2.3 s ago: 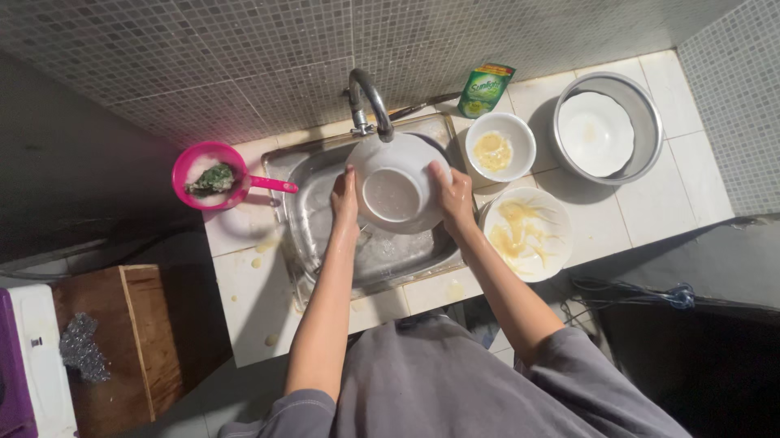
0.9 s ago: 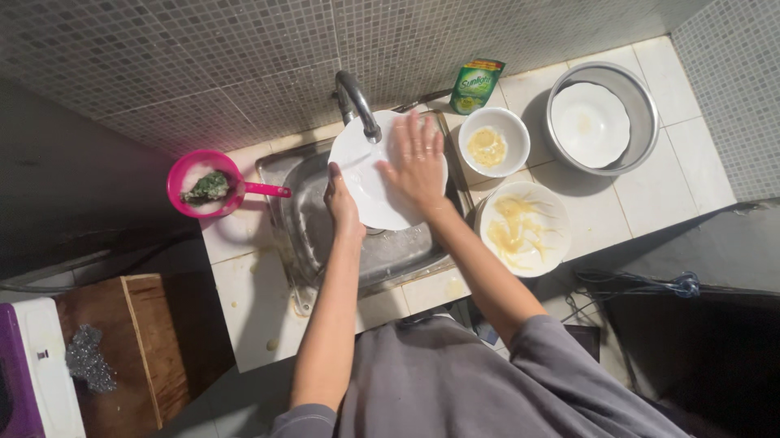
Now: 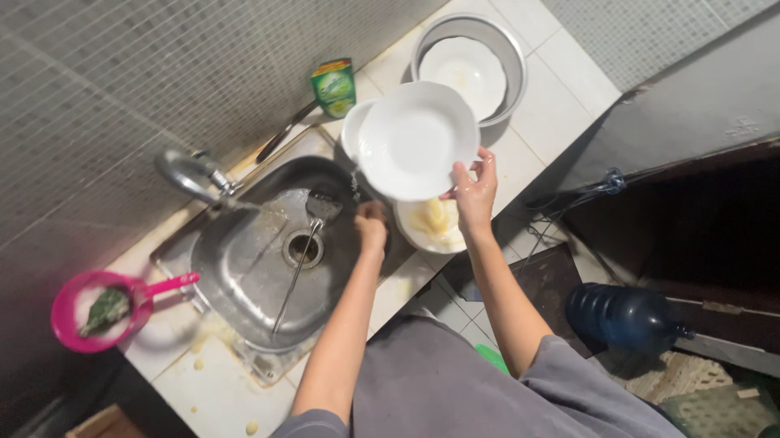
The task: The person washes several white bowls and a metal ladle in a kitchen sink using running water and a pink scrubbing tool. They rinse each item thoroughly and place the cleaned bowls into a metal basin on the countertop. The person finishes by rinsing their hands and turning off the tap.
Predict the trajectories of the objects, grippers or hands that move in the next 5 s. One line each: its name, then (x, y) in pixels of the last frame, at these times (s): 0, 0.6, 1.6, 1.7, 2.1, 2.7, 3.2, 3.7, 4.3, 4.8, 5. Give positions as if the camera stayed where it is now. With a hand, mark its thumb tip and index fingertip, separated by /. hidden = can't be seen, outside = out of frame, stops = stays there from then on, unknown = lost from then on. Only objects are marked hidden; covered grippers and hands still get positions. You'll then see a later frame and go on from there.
white scalloped plate: (418, 141) (450, 83) stops
white scalloped plate: (433, 221) (443, 209) (246, 256) (251, 260) (243, 268) (213, 248) (213, 247) (260, 249) (262, 251) (239, 245) (233, 260)
left hand: (379, 201)/(380, 206) (409, 214)/(394, 211) (207, 268)/(208, 257) (220, 258)/(223, 248) (262, 238)/(234, 220) (185, 241)/(202, 232) (184, 257)/(200, 244) (197, 252)/(224, 256) (237, 251)/(254, 237) (192, 271)/(215, 258) (182, 290)/(210, 263)
right hand: (458, 165)/(472, 149) (477, 133)/(492, 131) (285, 212)/(279, 197) (262, 217)/(261, 194) (265, 224)/(255, 221) (219, 275)/(189, 252) (237, 285)/(208, 267) (248, 187)/(259, 195) (319, 239)/(317, 242) (221, 291)/(198, 258) (263, 268)/(243, 230)

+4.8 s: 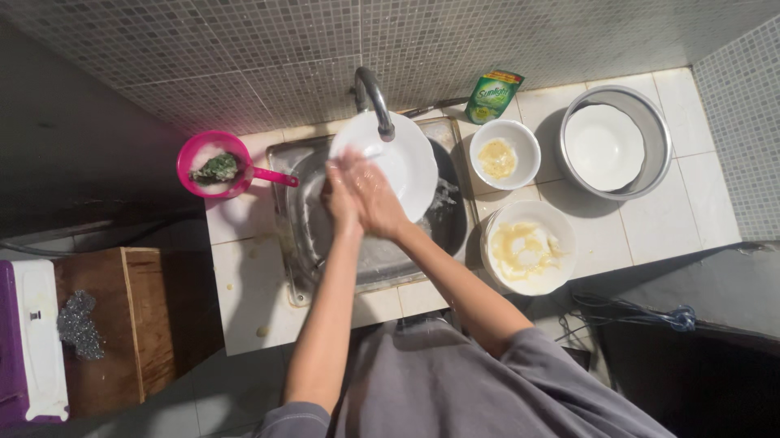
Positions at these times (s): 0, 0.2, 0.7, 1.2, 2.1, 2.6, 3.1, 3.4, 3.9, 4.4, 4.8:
white scalloped plate: (385, 168) (368, 178) (397, 175) (409, 185) (384, 159) (409, 186) (405, 173) (390, 159) (465, 181) (591, 181) (607, 148)
left hand: (330, 166)/(343, 168) (309, 176)/(333, 170) (336, 166)/(358, 165) (349, 160)/(382, 166) (319, 167)/(337, 163) (364, 162)/(388, 164) (350, 163)/(365, 160) (329, 162)/(353, 154) (439, 188)/(453, 185) (513, 247)/(498, 229) (507, 238)/(499, 228)
right hand: (347, 195)/(348, 158) (382, 199)/(389, 159) (405, 187)/(408, 149) (401, 226)/(395, 202) (405, 191)/(402, 163) (454, 223)/(437, 210) (381, 158)/(402, 121) (410, 197)/(401, 178) (522, 204)/(541, 178) (626, 212)/(636, 218) (590, 230)/(602, 226)

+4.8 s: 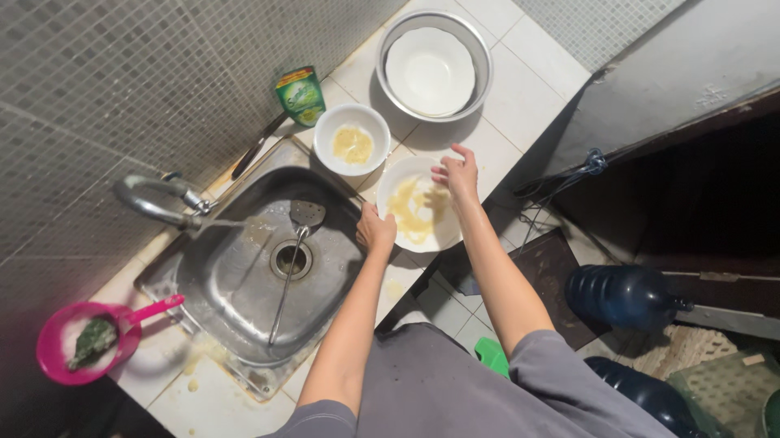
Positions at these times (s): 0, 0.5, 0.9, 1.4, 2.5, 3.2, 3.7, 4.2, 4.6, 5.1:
white scalloped plate: (420, 204) (292, 227) (234, 256) (244, 253) (224, 263) (238, 238) (251, 244) (249, 238) (268, 221) (249, 239)
left hand: (390, 215)/(377, 213) (266, 253)/(256, 241) (237, 265)/(205, 254) (244, 232)/(207, 215) (179, 265)/(188, 262) (215, 289)/(227, 275) (214, 268)/(211, 247) (201, 265)/(209, 257) (211, 260)/(224, 245) (190, 282)/(215, 266)
right hand: (447, 160)/(455, 147) (321, 234)/(310, 225) (236, 246)/(233, 240) (247, 209)/(250, 226) (189, 245)/(170, 223) (215, 187)/(238, 203) (293, 223)/(279, 213) (234, 199)/(240, 196) (214, 228)/(192, 194) (220, 271)/(189, 244)

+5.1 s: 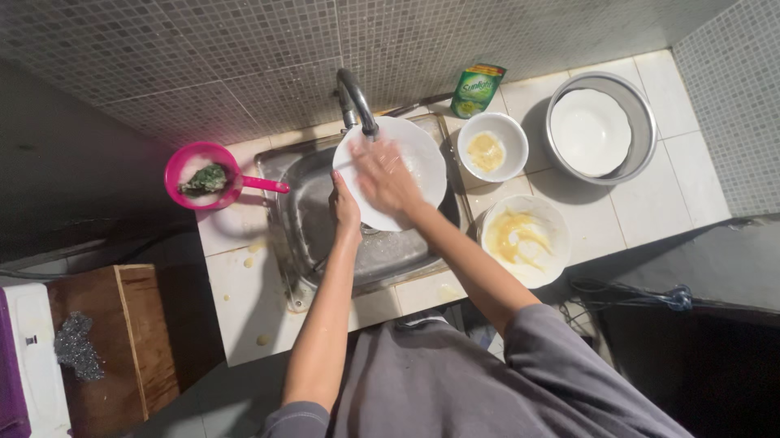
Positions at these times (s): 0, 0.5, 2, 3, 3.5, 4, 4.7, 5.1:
white scalloped plate: (390, 173) (409, 179) (400, 184) (445, 171) (602, 167) (603, 136) stops
white scalloped plate: (525, 241) (525, 241) (525, 241) (525, 241) (525, 241) (529, 235) (386, 187) (391, 181)
left hand: (336, 173)/(349, 175) (345, 172)/(363, 180) (350, 165)/(372, 165) (395, 173)/(400, 172) (516, 240)/(501, 224) (500, 218)/(492, 207) (361, 195)/(350, 176) (411, 189)/(397, 161)
right hand: (362, 181)/(358, 144) (368, 196)/(354, 163) (442, 221)/(426, 210) (497, 182)/(510, 157) (616, 201)/(624, 206) (570, 214)/(576, 204) (395, 158)/(396, 145) (413, 161)/(406, 152)

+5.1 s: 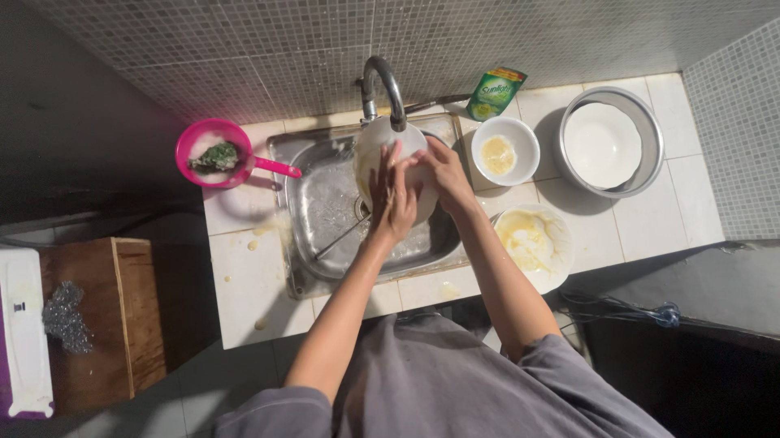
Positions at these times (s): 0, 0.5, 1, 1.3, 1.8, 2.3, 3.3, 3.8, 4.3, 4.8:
white scalloped plate: (395, 172) (394, 165) (382, 163) (394, 163) (388, 162) (377, 148) (394, 167) (398, 164) (396, 160) (404, 165)
left hand: (416, 181)/(405, 151) (366, 126)/(367, 144) (379, 128)/(371, 116) (397, 146)/(374, 119) (358, 128)/(351, 162) (321, 168)/(333, 162) (366, 151)/(382, 148) (342, 155)/(360, 155) (327, 159)/(351, 158) (339, 157)/(358, 162)
right hand: (419, 152)/(412, 144) (387, 131)/(403, 104) (408, 121)/(404, 133) (432, 124)/(423, 134) (406, 96)/(406, 103) (382, 205)/(373, 178) (437, 202)/(426, 185) (447, 143)/(445, 149) (364, 199)/(352, 166) (373, 192)/(360, 157)

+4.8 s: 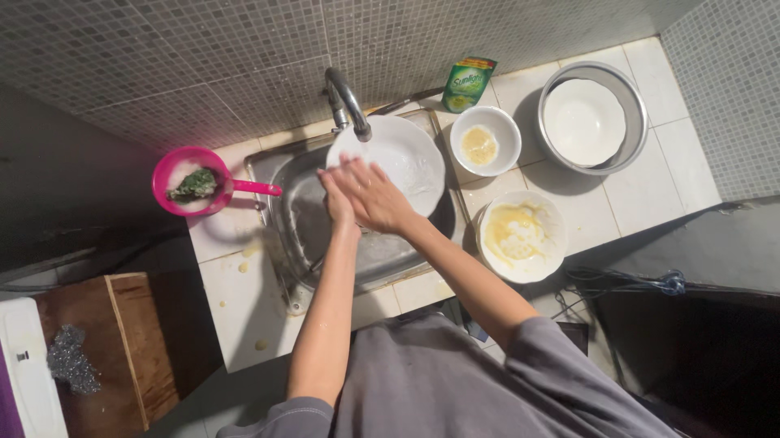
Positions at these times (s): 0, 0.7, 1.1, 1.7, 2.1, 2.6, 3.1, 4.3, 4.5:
white scalloped plate: (386, 172) (373, 174) (385, 174) (439, 168) (579, 155) (588, 124) stops
white scalloped plate: (522, 236) (522, 236) (522, 236) (522, 236) (522, 236) (522, 242) (399, 179) (344, 177) (353, 180)
left hand: (319, 171)/(340, 173) (311, 175)/(336, 173) (322, 174)/(345, 173) (399, 178)/(404, 180) (503, 242)/(486, 226) (490, 231)/(480, 224) (364, 184)/(367, 180) (323, 155)/(324, 155) (327, 158)/(332, 163)
right hand: (356, 203)/(339, 170) (388, 216)/(379, 179) (379, 197)/(354, 176) (499, 193)/(508, 168) (598, 199)/(610, 199) (580, 197)/(593, 193) (411, 230)/(400, 211) (348, 141)/(345, 121) (351, 129)/(344, 117)

